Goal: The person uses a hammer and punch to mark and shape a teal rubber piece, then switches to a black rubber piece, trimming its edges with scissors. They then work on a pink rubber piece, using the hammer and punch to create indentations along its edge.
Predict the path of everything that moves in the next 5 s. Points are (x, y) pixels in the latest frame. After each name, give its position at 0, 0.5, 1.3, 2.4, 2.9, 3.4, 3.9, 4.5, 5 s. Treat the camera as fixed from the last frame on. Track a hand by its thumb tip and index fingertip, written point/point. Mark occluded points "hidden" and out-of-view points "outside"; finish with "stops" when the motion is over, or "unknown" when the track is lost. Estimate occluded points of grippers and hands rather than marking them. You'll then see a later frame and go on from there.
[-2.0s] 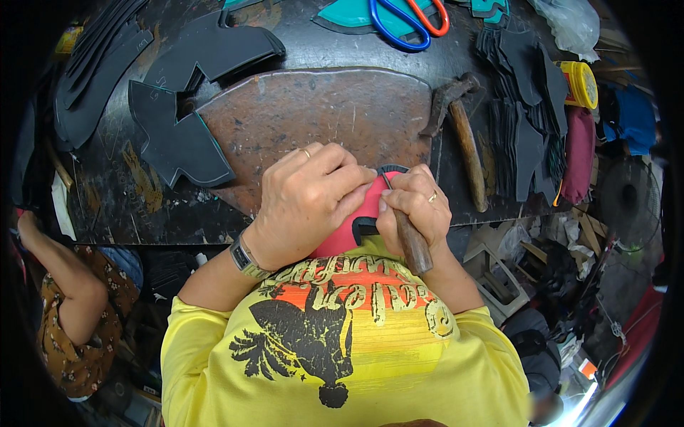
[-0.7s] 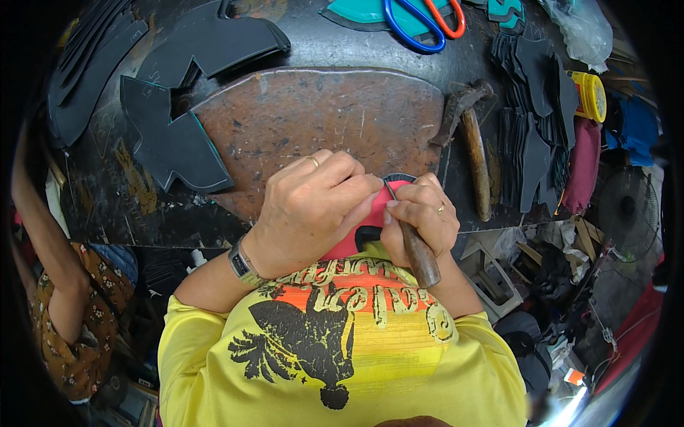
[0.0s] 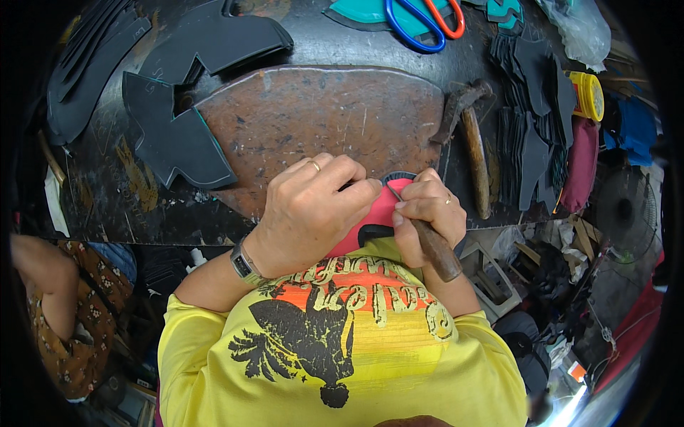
wooden-handled awl punch: (430, 239) (426, 241) (413, 243) (413, 243) (424, 241) (435, 233) (434, 231) (444, 224) (428, 231)
right hand: (393, 214)/(401, 211) (391, 213)/(397, 207) (386, 212)/(391, 209) (384, 214)/(389, 212) (386, 214)/(392, 211) (399, 203)/(409, 203) (396, 200)/(405, 201) (402, 203)/(408, 200) (395, 204)/(401, 201)

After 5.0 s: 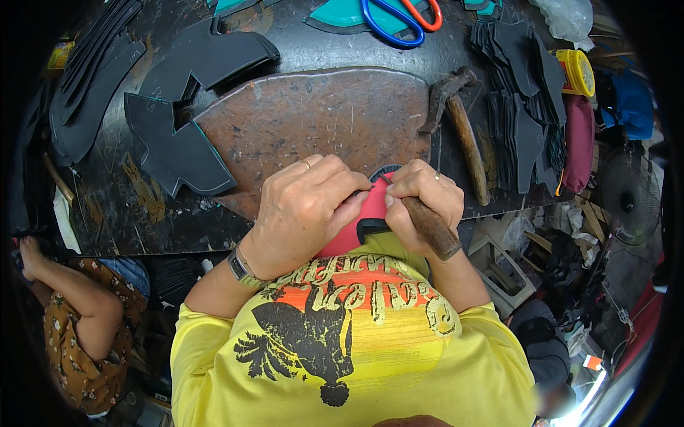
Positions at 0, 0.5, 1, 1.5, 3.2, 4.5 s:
wooden-handled awl punch: (425, 221) (480, 163) (483, 230) (499, 247) (464, 261) (449, 262)
cobbler's hammer: (460, 122) (461, 118) (446, 166) (463, 174) (429, 204) (427, 203)
right hand: (391, 197)/(396, 193) (462, 140)/(479, 128) (448, 191)/(454, 152) (452, 206)/(452, 162) (435, 225)/(428, 185) (420, 228)/(424, 188)

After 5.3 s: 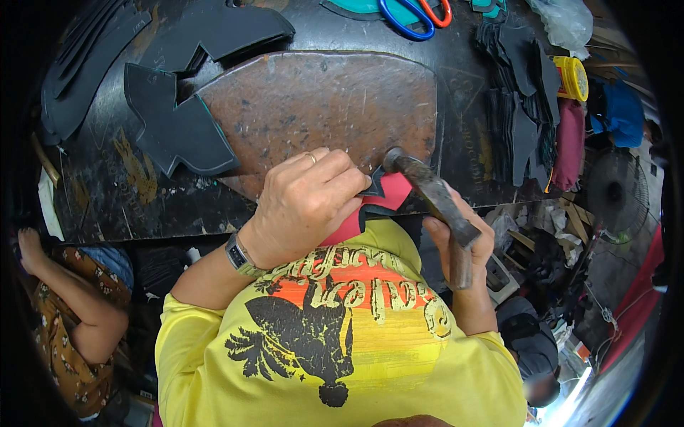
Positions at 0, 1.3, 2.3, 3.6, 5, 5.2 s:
pink rubber piece with black edging: (369, 200) (367, 199) (369, 202) (378, 191) (386, 184) (385, 183)
wooden-handled awl punch: (460, 258) (462, 267) (449, 267) (448, 250) (443, 254) (442, 259)
cobbler's hammer: (434, 196) (437, 198) (416, 204) (422, 187) stops
left hand: (354, 198)/(355, 189) (349, 197)/(352, 185) (346, 190)/(345, 183) (354, 176)/(353, 165) (359, 187)/(349, 185) (362, 187)/(352, 182)
right hand: (421, 220)/(436, 180) (425, 223)/(436, 187) (413, 231)/(417, 194) (411, 214)/(422, 173) (413, 221)/(422, 178) (404, 221)/(412, 175)

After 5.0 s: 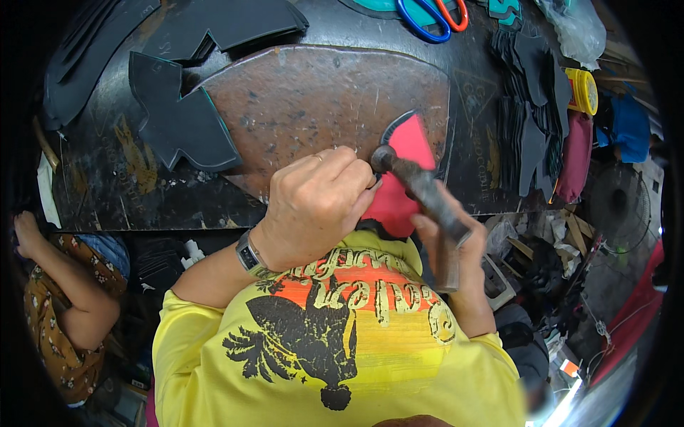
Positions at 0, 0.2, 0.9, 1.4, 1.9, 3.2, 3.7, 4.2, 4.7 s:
pink rubber piece with black edging: (393, 187) (393, 186) (395, 186) (390, 191) (387, 188) (392, 171) (393, 174) (392, 177) (405, 127)
wooden-handled awl punch: (447, 260) (446, 265) (471, 281) (431, 269) (444, 267) (431, 271) (424, 276) (494, 245) (551, 257)
cobbler's hammer: (425, 193) (428, 196) (462, 201) (417, 203) (421, 201) (407, 204) (396, 210) (483, 167) (569, 178)
left hand: (365, 188)/(356, 186) (369, 188)/(359, 183) (356, 185)/(350, 180) (355, 183)/(351, 177) (340, 185)/(348, 177) (344, 196)/(346, 186) (341, 206)/(347, 195) (353, 185)/(341, 171) (380, 176)/(380, 176)
right hand: (418, 225)/(430, 183) (408, 225)/(420, 179) (423, 230)/(442, 183) (406, 230)/(423, 188) (410, 230)/(420, 189) (403, 232)/(409, 181) (403, 226)/(402, 188) (458, 204)/(463, 156) (544, 209)/(571, 162)

